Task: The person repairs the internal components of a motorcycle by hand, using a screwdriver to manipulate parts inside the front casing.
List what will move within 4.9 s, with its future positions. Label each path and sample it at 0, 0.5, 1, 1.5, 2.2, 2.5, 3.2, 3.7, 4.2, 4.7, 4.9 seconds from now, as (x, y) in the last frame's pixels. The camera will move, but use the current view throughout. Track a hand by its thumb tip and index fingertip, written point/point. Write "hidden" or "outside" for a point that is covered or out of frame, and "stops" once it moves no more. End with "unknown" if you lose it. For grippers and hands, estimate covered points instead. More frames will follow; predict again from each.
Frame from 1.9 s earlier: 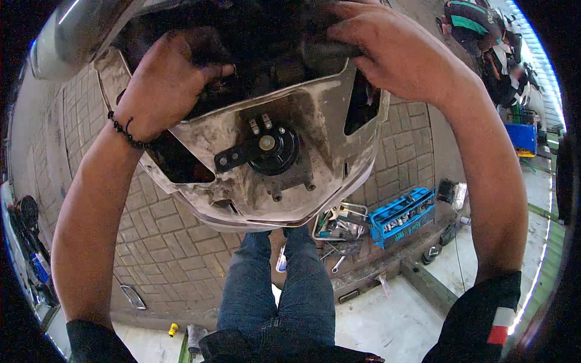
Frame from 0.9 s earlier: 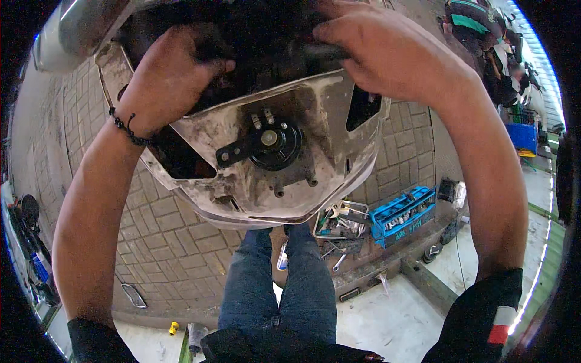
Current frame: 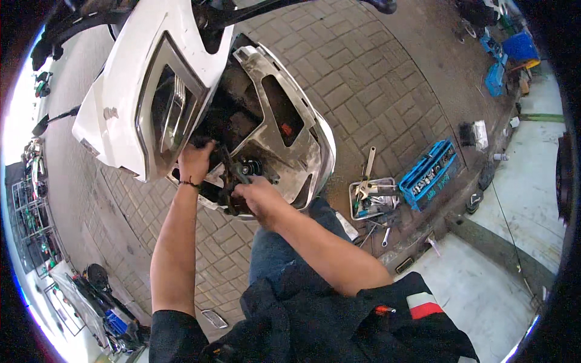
dark metal snips: (233, 179) (232, 170) (229, 165) (229, 163) (227, 164) (228, 164) (228, 167) (227, 163) (226, 173) (253, 164) (253, 163)
left hand: (213, 144)/(203, 141) (218, 145)/(207, 136) (219, 146)/(215, 140) (222, 138)/(214, 139) (218, 136)/(220, 142) (219, 135)/(220, 141) (215, 137)/(222, 142) (218, 138)/(221, 142) (213, 145)/(213, 144) (219, 145)/(210, 142) (218, 144)/(207, 136)
right hand: (236, 188)/(231, 189) (229, 173)/(229, 180) (222, 170)/(229, 181) (223, 169)/(230, 182) (220, 173)/(229, 179) (222, 172)/(229, 181) (219, 172)/(221, 182) (220, 173)/(228, 179) (217, 183)/(228, 191) (277, 177)/(271, 166) (275, 175)/(271, 162)

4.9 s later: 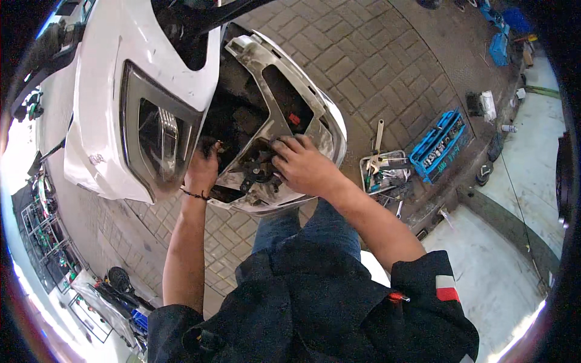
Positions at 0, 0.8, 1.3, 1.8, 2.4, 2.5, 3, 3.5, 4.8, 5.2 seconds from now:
black wire with brass terminal: (221, 145) (212, 131) (215, 128) (213, 127) (218, 128) (221, 130) stops
left hand: (218, 144)/(206, 137) (213, 147)/(206, 130) (215, 146)/(209, 134) (216, 145)/(210, 134) (214, 144)/(210, 136) (221, 146)/(215, 134) stops
right hand: (283, 172)/(278, 158) (228, 129)/(217, 121) (237, 128)/(231, 122) (229, 128)/(224, 122) (230, 127)/(228, 119) (229, 126)/(228, 119) (225, 124)/(221, 114) (237, 119)/(236, 113) (229, 125)/(233, 115) (230, 125)/(233, 115)

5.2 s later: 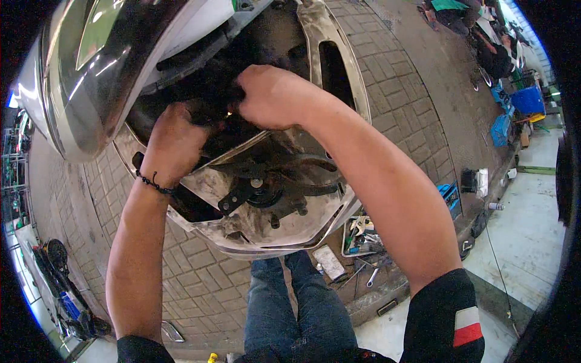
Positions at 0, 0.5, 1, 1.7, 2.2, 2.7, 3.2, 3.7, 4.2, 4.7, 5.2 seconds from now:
dark metal snips: (265, 172) (265, 172) (265, 172) (265, 172) (265, 172) (265, 172) (265, 172) (272, 174) (304, 157) (277, 122) (285, 127)
black wire with brass terminal: (229, 113) (227, 115) (226, 120) (228, 119) (230, 113) (229, 114) (231, 115) (242, 113) (239, 112) hidden hidden
left hand: (217, 127)/(213, 114) (220, 128)/(215, 118) (219, 130)/(220, 119) (223, 125)/(222, 118) (204, 130)/(210, 122) (221, 131)/(225, 124) (225, 123)/(226, 116) (228, 125)/(225, 119) (229, 124)/(222, 121) (226, 118)/(223, 112) (226, 118)/(230, 110)
right hand: (240, 108)/(247, 99) (236, 114)/(242, 103) (237, 115)/(246, 103) (243, 111)/(240, 100) (244, 111)/(245, 101) (243, 113)/(242, 97) (240, 110)/(244, 97) (311, 191)/(310, 167) (313, 183)/(324, 154) (298, 141)/(310, 134) (293, 140)/(311, 134)

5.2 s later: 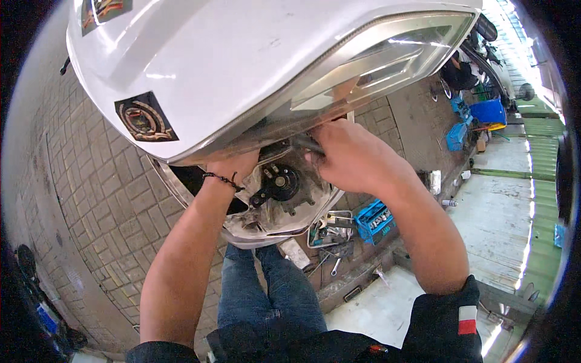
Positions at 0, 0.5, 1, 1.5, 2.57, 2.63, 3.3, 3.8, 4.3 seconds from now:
dark metal snips: (307, 143) (304, 143) (302, 143) (300, 144) (265, 194) (272, 192) (272, 163) (270, 156) (257, 150)
left hand: (251, 129)/(250, 121) (252, 129)/(251, 119) (248, 134)/(248, 126) (251, 134)/(251, 118) (230, 144)/(222, 110) (231, 143)/(222, 107) (235, 127)/(225, 115) (229, 126)/(216, 128) (224, 124)/(215, 119)
right hand: (318, 154)/(326, 150) (319, 154)/(322, 148) (317, 153)/(321, 149) (320, 152)/(322, 147) (273, 201)/(270, 213) (273, 199)/(269, 210) (285, 180)/(285, 174) (288, 174)/(289, 172) (271, 163)/(273, 164)

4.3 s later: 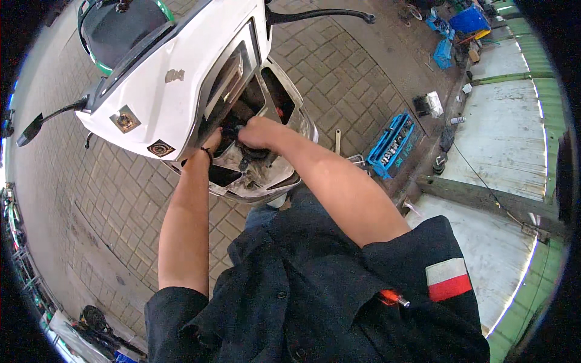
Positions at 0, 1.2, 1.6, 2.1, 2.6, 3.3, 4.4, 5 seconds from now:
dark metal snips: (237, 134) (236, 134) (245, 132) (300, 150) (322, 156) (292, 148) (262, 145) (262, 145)
left hand: (215, 125)/(208, 125) (212, 126)/(204, 125) (221, 122)/(215, 124) (225, 131)/(222, 131) (228, 133)/(215, 126) (220, 129)/(213, 123) (216, 131)/(210, 121) unknown
right hand: (244, 139)/(248, 139) (240, 143)/(241, 141) (248, 144)/(255, 141) (295, 156)/(300, 159) (322, 166)/(325, 164) (304, 167)/(303, 148) (247, 124)/(240, 114) (224, 112)/(212, 107)

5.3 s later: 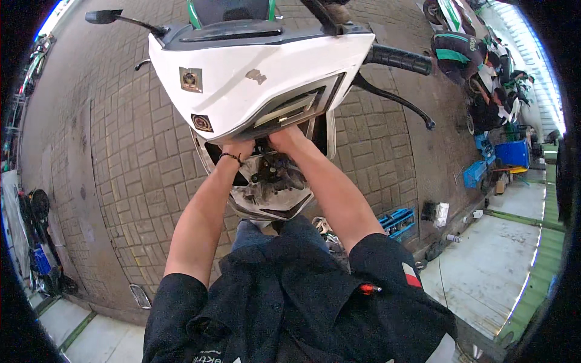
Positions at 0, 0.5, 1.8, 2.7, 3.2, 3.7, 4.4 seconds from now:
left hand: (250, 134)/(249, 123) (250, 142)/(252, 127) (255, 136)/(256, 120) (256, 133)/(256, 122) (245, 140)/(237, 132) (249, 139)/(244, 131) (237, 139)/(233, 131)
right hand: (268, 133)/(262, 117) (272, 137)/(264, 121) (267, 133)/(259, 120) (273, 136)/(270, 126) (256, 133)/(256, 128) (261, 135)/(253, 121) (250, 129)/(251, 124)

